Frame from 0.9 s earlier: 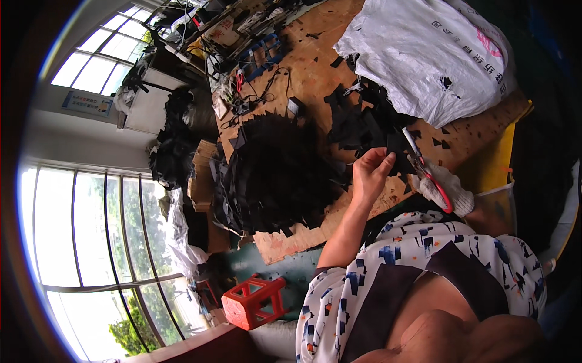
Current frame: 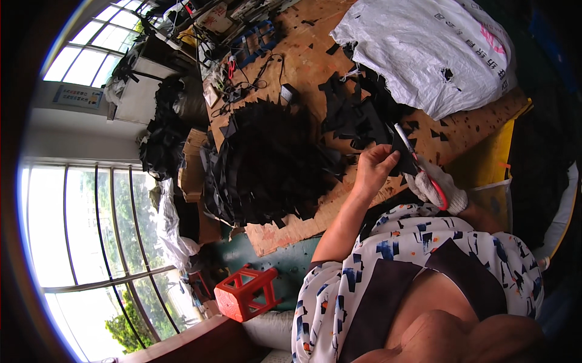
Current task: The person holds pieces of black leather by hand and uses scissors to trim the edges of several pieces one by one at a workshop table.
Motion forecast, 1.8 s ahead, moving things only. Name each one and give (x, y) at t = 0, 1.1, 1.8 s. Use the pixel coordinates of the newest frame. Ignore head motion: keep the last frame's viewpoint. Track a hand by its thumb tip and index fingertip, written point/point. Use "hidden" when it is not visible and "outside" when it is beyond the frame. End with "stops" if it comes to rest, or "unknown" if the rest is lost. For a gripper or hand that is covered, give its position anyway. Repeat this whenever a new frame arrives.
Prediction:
red-handled scissors: (419, 164) (429, 150) (435, 153)
black leather piece: (403, 156) (273, 201) hidden
left hand: (398, 151)/(400, 152) (264, 186)/(268, 185) (382, 128)/(385, 127)
right hand: (418, 174)/(411, 163) (432, 145)/(423, 154) (434, 153)/(427, 156)

